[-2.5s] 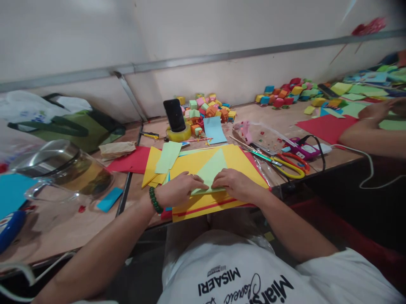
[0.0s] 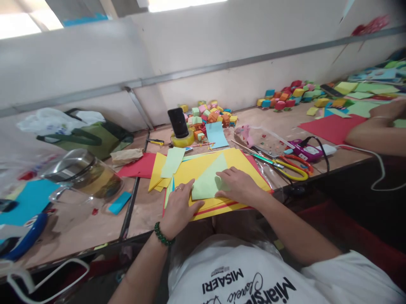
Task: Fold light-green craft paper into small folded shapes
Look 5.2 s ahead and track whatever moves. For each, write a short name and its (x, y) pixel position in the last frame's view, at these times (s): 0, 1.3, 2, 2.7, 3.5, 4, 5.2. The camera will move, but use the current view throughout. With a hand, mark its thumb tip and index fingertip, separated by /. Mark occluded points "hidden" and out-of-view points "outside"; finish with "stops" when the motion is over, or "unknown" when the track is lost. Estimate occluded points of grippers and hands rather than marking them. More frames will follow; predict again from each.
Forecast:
light-green folded paper sheet: (210, 180) (209, 183) (210, 189) (210, 180) (212, 175) (212, 178) (212, 181)
left hand: (199, 199)/(195, 180) (202, 192)/(202, 184) (194, 190)/(196, 174) (198, 205)/(207, 199) (199, 198)/(210, 191) (183, 208)/(191, 200) (207, 213)/(211, 204)
right hand: (217, 191)/(216, 175) (223, 183)/(213, 185) (227, 189)/(217, 191) (228, 188)/(218, 192) (222, 192)/(214, 193) (246, 186)/(232, 187) (228, 198)/(222, 197)

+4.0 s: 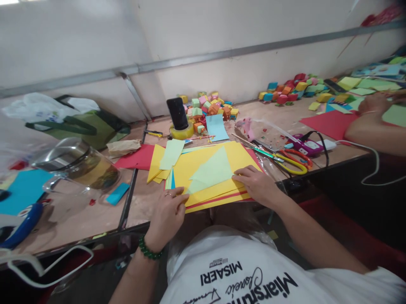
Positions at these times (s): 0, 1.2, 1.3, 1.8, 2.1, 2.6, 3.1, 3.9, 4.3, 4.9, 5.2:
light-green folded paper sheet: (213, 171) (213, 174) (213, 174) (213, 172) (213, 169) (214, 170) (213, 171) (213, 180) (213, 171) stops
left hand: (183, 200)/(190, 193) (207, 205)/(211, 196) (209, 211)/(211, 191) (196, 184)/(189, 163) (196, 187)/(206, 175) (190, 193)/(197, 184) (206, 197)/(213, 190) (190, 200)/(206, 188) (195, 185)/(187, 163) (196, 200)/(200, 192) (205, 183)/(198, 169)
right hand: (246, 179)/(232, 180) (228, 190)/(222, 190) (229, 188)/(224, 191) (227, 179)/(224, 163) (225, 177)/(217, 173) (245, 181)/(233, 184) (236, 181)/(225, 172) (234, 190)/(221, 192) (228, 181)/(225, 164) (242, 186)/(230, 188) (244, 186)/(230, 188)

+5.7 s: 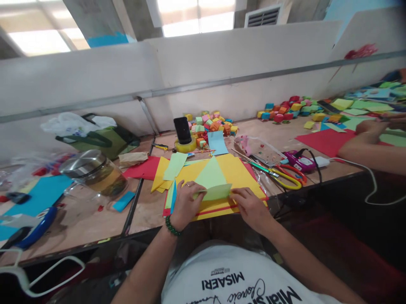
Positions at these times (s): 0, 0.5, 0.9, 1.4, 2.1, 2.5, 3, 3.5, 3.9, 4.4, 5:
left hand: (202, 191)/(206, 192) (196, 195)/(204, 193) (208, 205)/(211, 194) (210, 202)/(212, 189) (205, 189)/(211, 175) (202, 185)/(210, 178) (204, 203)/(215, 195) (204, 203)/(212, 198) (204, 203)/(212, 195) stops
right hand: (238, 200)/(229, 192) (230, 186)/(225, 188) (231, 184)/(227, 163) (228, 184)/(220, 175) (235, 188)/(219, 191) (232, 181)/(217, 181) (222, 189)/(221, 192) (217, 187)/(221, 187) (216, 186)/(221, 187) (217, 185)/(221, 186) (218, 186)/(216, 179)

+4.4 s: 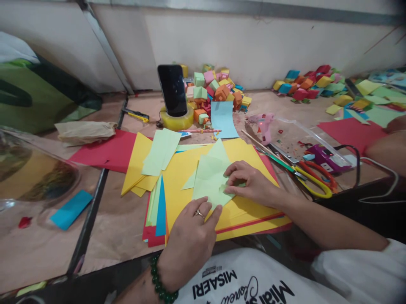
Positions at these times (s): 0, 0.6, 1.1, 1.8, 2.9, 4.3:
left hand: (208, 220)/(220, 207) (209, 221)/(223, 208) (207, 220)/(221, 210) (222, 213)/(223, 207) (215, 209)/(219, 211) (224, 231)/(230, 216)
right hand: (225, 188)/(231, 189) (226, 189)/(223, 178) (234, 191)/(224, 169) (242, 199)/(229, 203) (240, 198)/(229, 196) (234, 192)/(236, 191)

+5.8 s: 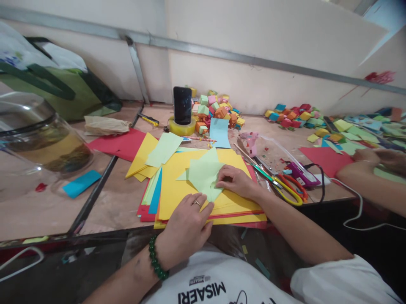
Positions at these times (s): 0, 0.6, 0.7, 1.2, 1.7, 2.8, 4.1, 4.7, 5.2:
left hand: (207, 218)/(214, 207) (207, 221)/(212, 216) (207, 221)/(211, 217) (209, 219)/(212, 217) (210, 219)/(213, 216) (222, 224)/(219, 200) (217, 201)/(217, 203) (219, 202)/(218, 204) (222, 201)/(220, 202)
right hand: (214, 184)/(220, 185) (214, 184)/(220, 185) (214, 184)/(220, 185) (214, 187)/(218, 180) (217, 191)/(216, 177) (221, 184)/(218, 168) (234, 188)/(221, 178) stops

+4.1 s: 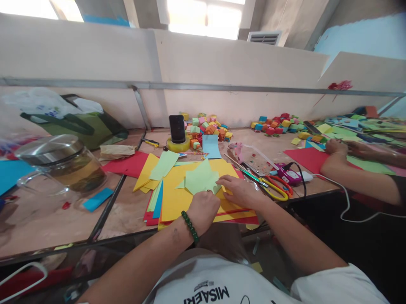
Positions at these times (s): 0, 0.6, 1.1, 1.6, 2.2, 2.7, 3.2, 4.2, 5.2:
right hand: (226, 192)/(215, 184) (227, 192)/(215, 186) (227, 191)/(216, 186) (228, 190)/(216, 183) (211, 199)/(211, 202) (219, 198)/(211, 200) (207, 188)/(213, 190) (209, 188)/(213, 191) (211, 197)/(208, 180)

